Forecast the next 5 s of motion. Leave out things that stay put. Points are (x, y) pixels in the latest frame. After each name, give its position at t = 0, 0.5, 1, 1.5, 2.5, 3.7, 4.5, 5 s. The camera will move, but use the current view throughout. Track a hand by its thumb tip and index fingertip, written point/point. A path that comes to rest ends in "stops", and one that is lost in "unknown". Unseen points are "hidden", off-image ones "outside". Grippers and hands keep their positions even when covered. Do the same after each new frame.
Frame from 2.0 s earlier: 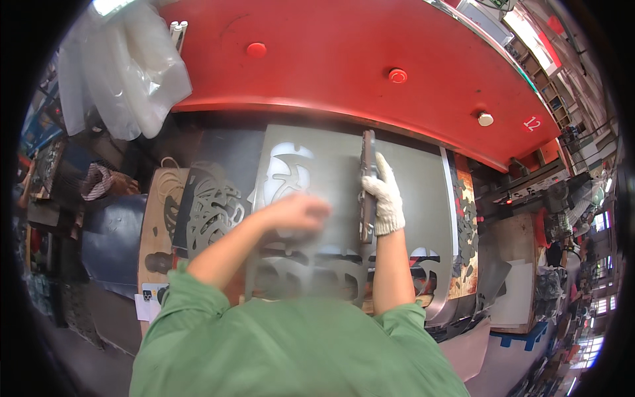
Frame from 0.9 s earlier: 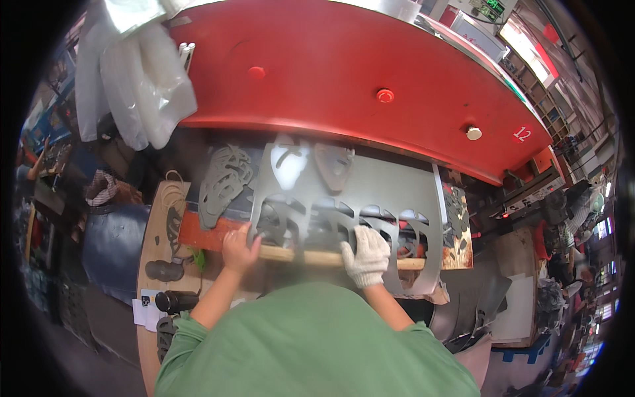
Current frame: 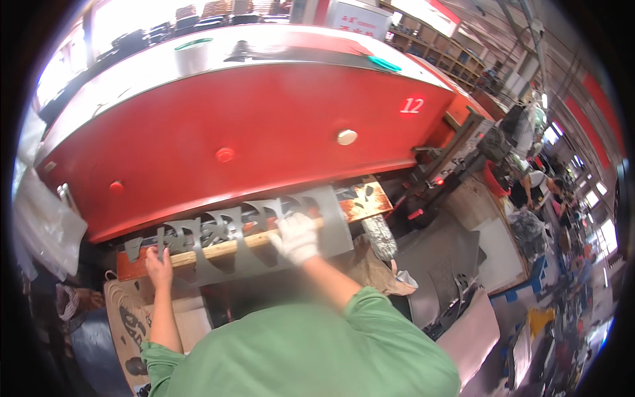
metal shoe-pattern cutting die: (219, 229) (219, 229) (219, 229) (231, 258) (280, 248) (308, 246) (408, 257) hidden
large grey sheet with cutouts: (253, 230) (255, 233) (239, 263) (249, 303) stops
sliding press table with dark cutting board: (144, 253) (143, 258) (154, 283) (143, 271) stops
grey perforated shoe upper piece: hidden hidden hidden hidden (274, 249) (165, 310) (156, 310) (187, 338)
left hand: (165, 250)/(156, 249) (162, 246)/(156, 249) (168, 303)/(164, 306) (232, 320)/(221, 299) (308, 294)/(282, 273) (155, 317)/(155, 315) (139, 295)/(143, 297) (177, 331)/(171, 319)
right hand: (272, 233)/(281, 225) (273, 233)/(284, 224) (293, 244)/(301, 235) (213, 287)/(222, 250) (300, 236)/(271, 229) (338, 236)/(295, 230) (410, 254)/(404, 242) (320, 272)/(324, 242)

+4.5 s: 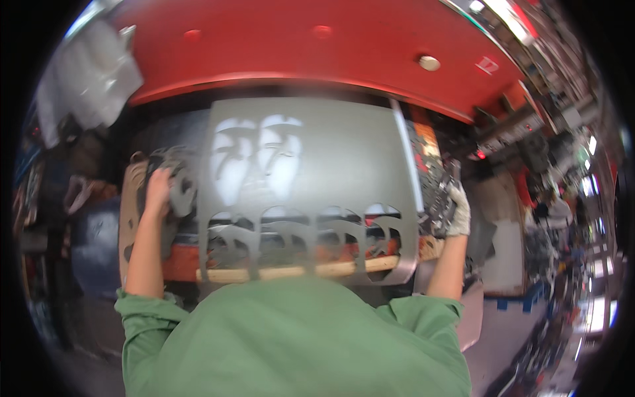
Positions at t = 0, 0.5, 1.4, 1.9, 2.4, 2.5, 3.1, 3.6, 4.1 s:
grey perforated shoe upper piece: (181, 187) (214, 204) (227, 216) (213, 234) (203, 235) (211, 183) (185, 196) (202, 127) (218, 124)
left hand: (168, 167)/(171, 171) (208, 193)/(205, 181) (201, 217)/(210, 217) (193, 239)/(198, 232) (178, 202)/(191, 201) (173, 190)/(174, 188) (175, 182)/(174, 179) (168, 156)/(167, 150) (185, 164)/(180, 150)
right hand: (451, 191)/(447, 181) (373, 171)/(384, 147) (227, 192)/(229, 189) (221, 209)/(225, 200) (204, 230)/(190, 220) (210, 186)/(206, 172) (189, 191)/(167, 173) (204, 114)/(207, 104) (224, 100)/(225, 94)

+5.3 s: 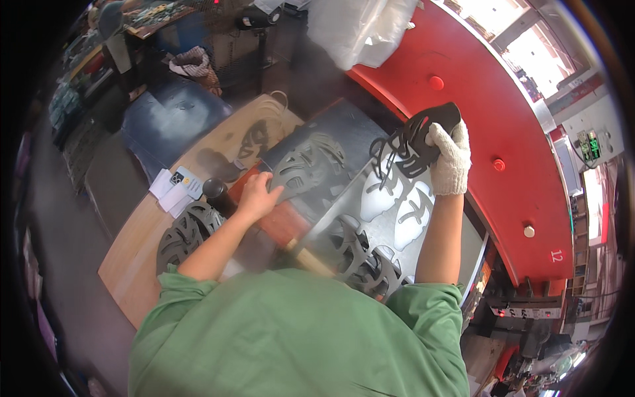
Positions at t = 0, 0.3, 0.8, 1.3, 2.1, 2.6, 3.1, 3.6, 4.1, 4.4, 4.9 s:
grey perforated shoe upper piece: (417, 142) (301, 177) (303, 170) (304, 175) hidden hidden hidden hidden hidden hidden hidden
stack of grey shoe upper pieces: (308, 167) (308, 167) (303, 170) (305, 173) (296, 172) (266, 189) (171, 256) (167, 258) (182, 245) stops
left hand: (279, 186)/(270, 175) (258, 167)/(265, 175) (285, 188)/(265, 177) (289, 191)/(269, 175) (273, 189)/(267, 170) (262, 197)/(253, 180) (176, 259)/(164, 241) (184, 264)/(169, 262) (182, 268)/(171, 263) (180, 270)/(165, 266) (177, 270)/(165, 267)
right hand: (435, 126)/(440, 109) (307, 165)/(303, 143) (325, 153)/(325, 127) (322, 160)/(309, 137) (318, 162)/(319, 149) (312, 167)/(307, 151) (202, 207)/(197, 185) (210, 216)/(205, 194) (230, 175)/(233, 157) (263, 158)/(265, 143) (258, 165)/(260, 149)

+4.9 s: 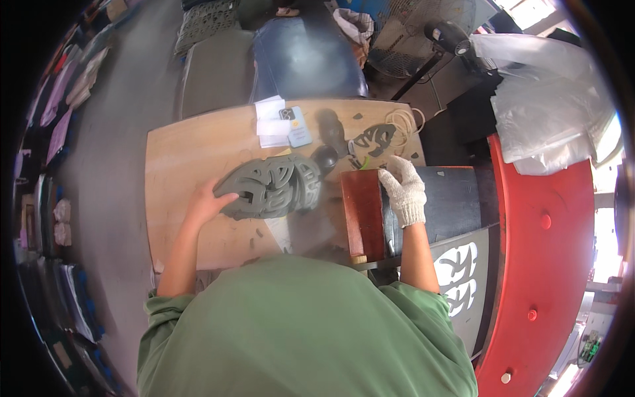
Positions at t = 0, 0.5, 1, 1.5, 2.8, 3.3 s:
stack of grey shoe upper pieces: (268, 186) (270, 188) (272, 185) (266, 186) (213, 248) (153, 271)
left hand: (235, 196)/(222, 183) (236, 196)/(226, 183) (234, 198)/(224, 182) (242, 208)/(227, 179) (185, 231)/(194, 218) (135, 251)/(138, 250)
right hand: (382, 172)/(391, 159) (359, 206)/(360, 196) (513, 178)/(515, 174) (324, 197)/(345, 159) (298, 217)/(306, 205) (361, 182)/(373, 177)

